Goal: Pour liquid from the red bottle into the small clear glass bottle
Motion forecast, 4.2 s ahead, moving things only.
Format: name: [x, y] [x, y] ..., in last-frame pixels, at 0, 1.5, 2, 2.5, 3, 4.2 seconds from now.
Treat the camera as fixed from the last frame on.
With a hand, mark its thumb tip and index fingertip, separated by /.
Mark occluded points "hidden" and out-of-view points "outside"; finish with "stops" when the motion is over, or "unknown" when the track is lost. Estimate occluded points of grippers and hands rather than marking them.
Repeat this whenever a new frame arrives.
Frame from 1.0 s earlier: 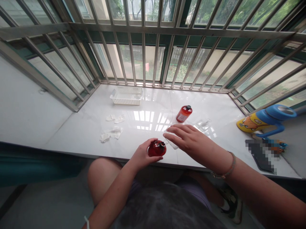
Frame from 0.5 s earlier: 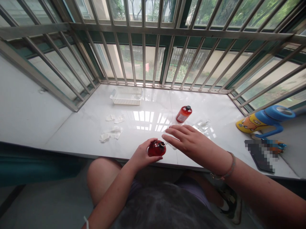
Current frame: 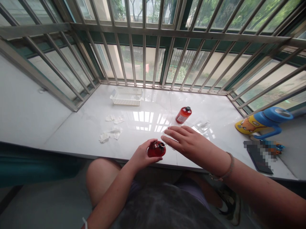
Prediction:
open red bottle: [156, 149] [158, 147] [160, 148] [160, 147] [161, 147] [154, 140]
left hand: [162, 159]/[158, 140] [164, 158]/[159, 139] [166, 158]/[160, 140] [167, 157]/[160, 139] [166, 157]/[159, 139] [144, 171]/[146, 171]
right hand: [173, 142]/[162, 138] [173, 143]/[162, 139] [173, 142]/[162, 139] [172, 142]/[162, 139] [175, 141]/[163, 136] [192, 150]/[192, 147]

